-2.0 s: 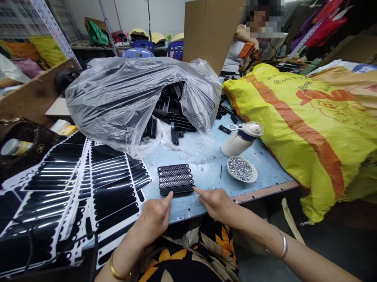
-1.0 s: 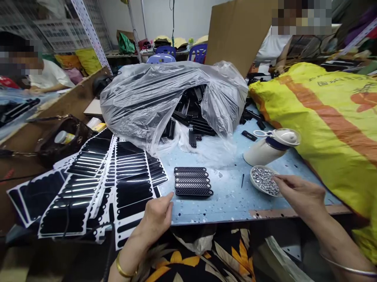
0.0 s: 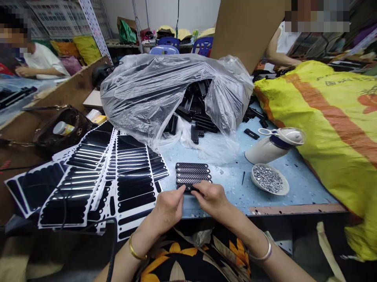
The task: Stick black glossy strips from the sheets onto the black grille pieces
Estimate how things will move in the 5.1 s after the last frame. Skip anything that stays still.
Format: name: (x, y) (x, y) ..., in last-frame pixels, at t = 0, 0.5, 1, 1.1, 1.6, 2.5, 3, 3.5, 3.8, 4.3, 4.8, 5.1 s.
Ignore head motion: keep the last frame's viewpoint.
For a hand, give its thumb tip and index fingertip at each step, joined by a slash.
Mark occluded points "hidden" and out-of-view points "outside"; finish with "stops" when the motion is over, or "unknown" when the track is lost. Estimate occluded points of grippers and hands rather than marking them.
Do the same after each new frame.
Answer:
black glossy strip: hidden hidden hidden hidden hidden hidden hidden hidden hidden (133, 231) (137, 232) (142, 223)
left hand: (180, 197)/(187, 187) (173, 196)/(184, 187) (170, 197)/(181, 187) (172, 196)/(181, 186) (177, 166)/(175, 156) (180, 169)/(179, 158) (181, 169)/(179, 159) (181, 168)/(180, 159) (161, 166)/(162, 155) (119, 226)/(115, 225) (127, 233)/(128, 240) (133, 229)/(131, 238)
right hand: (194, 189)/(191, 190) (201, 194)/(194, 188) (202, 196)/(194, 187) (206, 194)/(197, 186) (215, 171)/(208, 167) (209, 165)/(204, 164) (209, 167)/(203, 164) (211, 169)/(206, 168) (221, 166)/(216, 169) (153, 222)/(145, 221) (137, 237)/(142, 242) (135, 227)/(139, 234)

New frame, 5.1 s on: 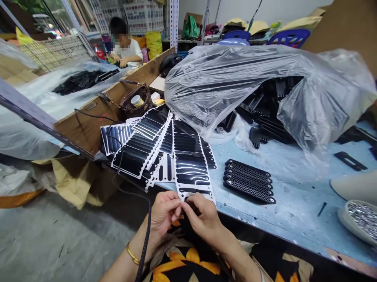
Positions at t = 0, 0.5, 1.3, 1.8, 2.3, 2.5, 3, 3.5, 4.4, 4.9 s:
black grille piece: (248, 192) (248, 192) (248, 192) (248, 192) (248, 192) (248, 192) (247, 197) (243, 197) stops
black glossy strip: (192, 199) (284, 214) (242, 220) (253, 211) (273, 215) (292, 204) (265, 202) (248, 194) (245, 194) (245, 194)
left hand: (185, 199)/(179, 207) (176, 200)/(171, 205) (232, 206)/(224, 200) (250, 203)/(236, 198) (240, 202)/(230, 190) (227, 190)/(225, 183) (228, 192)/(230, 187) stops
right hand: (184, 199)/(185, 207) (319, 235)/(311, 229) (265, 249)/(263, 227) (262, 219)/(252, 214) (285, 225)/(274, 222) (295, 213)/(288, 209) (281, 214)/(274, 210) (266, 205)/(257, 199) (260, 204)/(254, 206) (260, 204)/(255, 208)

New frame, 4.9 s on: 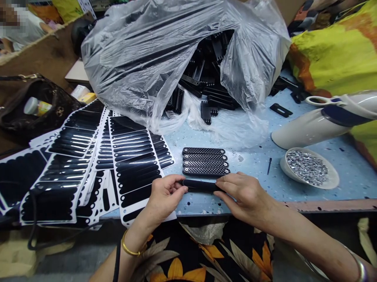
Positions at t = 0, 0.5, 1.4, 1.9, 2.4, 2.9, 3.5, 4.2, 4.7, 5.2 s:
black grille piece: (201, 187) (201, 188) (203, 188) (204, 189) (204, 189) (210, 191) (208, 191) (209, 195) (211, 198) (211, 198)
black glossy strip: (201, 185) (202, 185) (204, 185) (205, 187) (205, 188) (211, 188) (209, 189) (210, 193) (212, 196) (212, 196)
left hand: (187, 188)/(188, 179) (188, 179)/(188, 181) (189, 180)/(188, 181) (189, 180)/(187, 180) (189, 181)/(187, 181) (190, 182)/(186, 182) (192, 187)/(188, 192) (192, 188)/(187, 191) (171, 190)/(178, 186) (118, 218)/(114, 223)
right hand: (217, 188)/(214, 193) (217, 188)/(217, 193) (217, 191)/(210, 185) (220, 190)/(211, 186) (217, 189)/(211, 185) (251, 190)/(245, 189) (229, 172)/(234, 192) (226, 172)/(235, 195) (251, 181)/(238, 185) (153, 210)/(147, 213)

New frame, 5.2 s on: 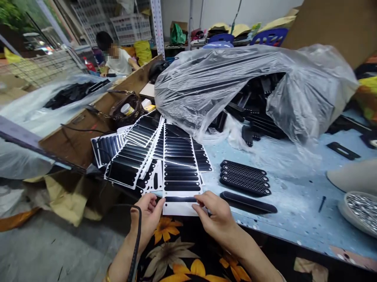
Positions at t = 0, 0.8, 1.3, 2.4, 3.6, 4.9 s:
black glossy strip: (180, 199) (205, 196) (257, 212) (270, 199) (243, 188) (242, 189)
left hand: (163, 199)/(158, 203) (165, 201)/(164, 203) (239, 192)/(232, 198) (227, 202)/(228, 194) (224, 187)/(227, 185) (225, 187)/(226, 185)
right hand: (196, 200)/(191, 201) (215, 188)/(208, 197) (298, 238)/(272, 221) (282, 209)/(275, 208) (264, 193)/(258, 194) (260, 194)/(258, 200)

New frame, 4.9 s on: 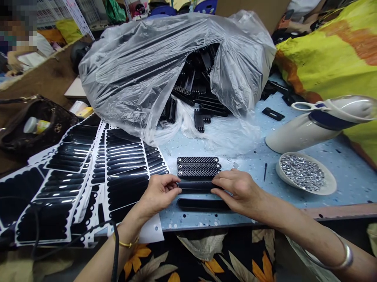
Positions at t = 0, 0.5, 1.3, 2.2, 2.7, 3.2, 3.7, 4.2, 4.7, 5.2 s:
white sheet of black strips: (128, 176) (128, 176) (128, 176) (128, 176) (128, 176) (128, 176) (129, 183) stops
left hand: (180, 189)/(183, 184) (182, 183)/(181, 186) (182, 183)/(181, 187) (182, 182)/(181, 187) (184, 184)/(182, 186) (175, 179)/(179, 178) (104, 225)/(101, 222) (105, 222)/(112, 223) (108, 233)/(106, 242) (99, 232)/(110, 238)
right hand: (213, 185)/(213, 191) (212, 187)/(210, 189) (215, 187)/(208, 184) (218, 187)/(210, 182) (221, 184)/(221, 186) (240, 182)/(238, 190) (152, 235)/(155, 237) (154, 236)/(140, 245) (129, 246)/(137, 238) (117, 239)/(124, 225)

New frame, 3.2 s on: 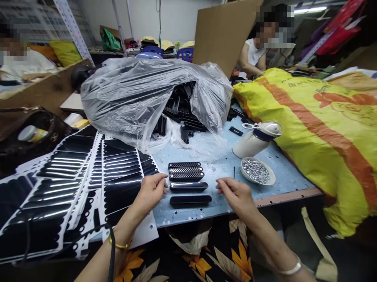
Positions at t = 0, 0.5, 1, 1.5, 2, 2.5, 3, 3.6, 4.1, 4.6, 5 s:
black glossy strip: hidden (125, 221) (125, 221) (125, 221) (123, 221) (128, 218) (203, 179) (186, 195) (191, 182) (202, 177) (202, 174)
left hand: (168, 179)/(171, 178) (100, 229)/(95, 228) (105, 220)/(109, 225) (110, 228)/(106, 240) (105, 224)/(111, 233) (121, 222)/(117, 236) (98, 228)/(97, 224) (175, 188)/(167, 190) (186, 176)/(178, 177) (173, 180)/(171, 184) (171, 181)/(170, 184)
right hand: (217, 177)/(216, 185) (148, 233)/(151, 234) (151, 228)/(140, 236) (129, 239)/(135, 233) (117, 235)/(122, 224) (117, 226)/(122, 230) (210, 174)/(216, 177) (217, 200)/(209, 194) (207, 186)/(198, 184) (213, 181)/(208, 181) (212, 180)/(207, 179)

